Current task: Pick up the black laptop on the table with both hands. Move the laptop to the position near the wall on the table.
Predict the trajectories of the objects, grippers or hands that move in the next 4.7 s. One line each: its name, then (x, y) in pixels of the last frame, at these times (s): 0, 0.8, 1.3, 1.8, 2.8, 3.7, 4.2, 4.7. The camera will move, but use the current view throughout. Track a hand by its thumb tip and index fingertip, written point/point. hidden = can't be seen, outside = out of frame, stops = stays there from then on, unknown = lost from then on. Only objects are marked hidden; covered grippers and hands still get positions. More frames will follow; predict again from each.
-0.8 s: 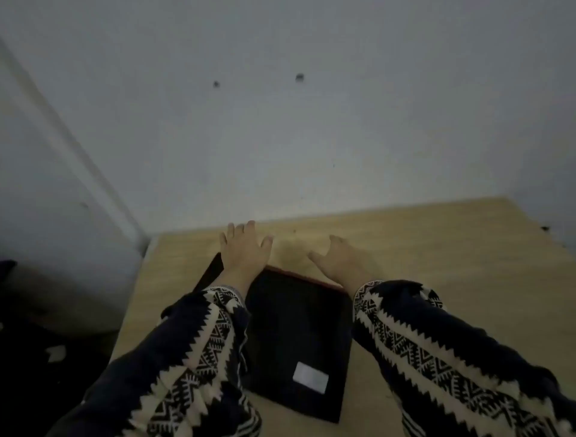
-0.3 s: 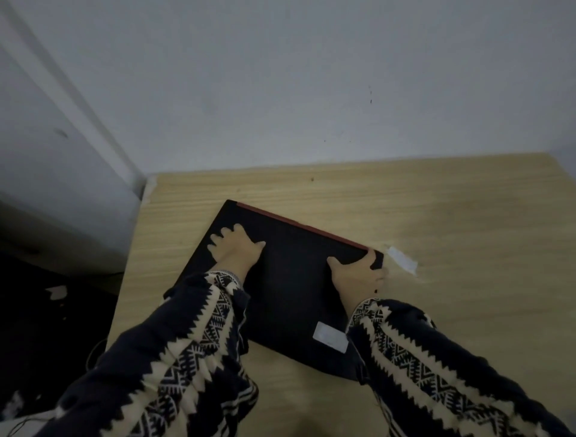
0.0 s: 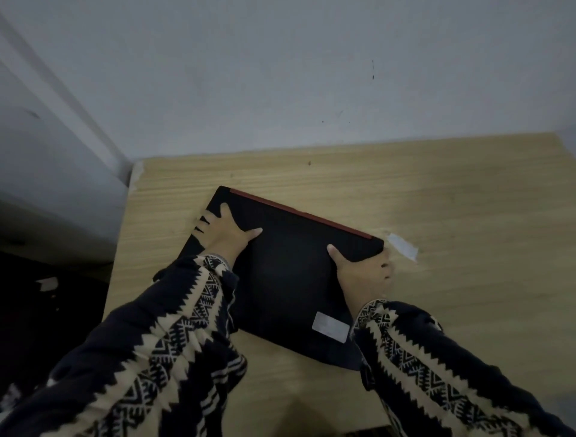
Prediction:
black laptop with red trim: (277, 270) (282, 266) (296, 257) (314, 243) (445, 219) (496, 187) (499, 184) (499, 183)
left hand: (263, 229)/(220, 204) (262, 227)/(203, 232) (238, 208)/(213, 246) (219, 180)/(216, 227) (376, 172)/(379, 205) (444, 147)/(449, 169) (453, 144)/(438, 168) (455, 144)/(442, 167)
right hand: (332, 244)/(389, 253) (355, 241)/(356, 254) (368, 223)/(368, 239) (412, 177)/(400, 216) (542, 156)/(528, 191) (574, 141)/(572, 167) outside/(572, 161) outside

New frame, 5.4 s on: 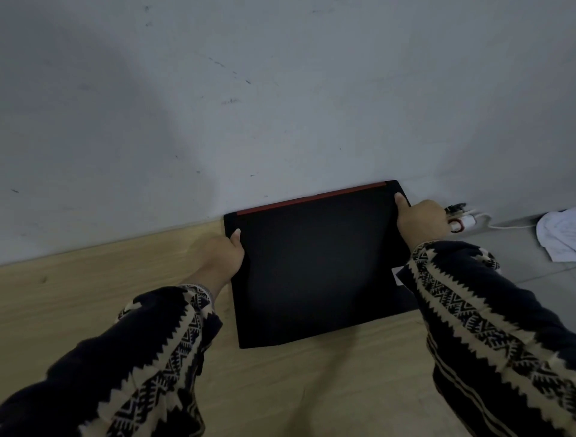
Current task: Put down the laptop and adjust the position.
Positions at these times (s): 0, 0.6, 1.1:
left hand: (236, 230)/(229, 261) (235, 235)/(229, 254) (243, 243)/(222, 252)
right hand: (403, 193)/(418, 218) (395, 202)/(415, 212) (366, 217)/(396, 205)

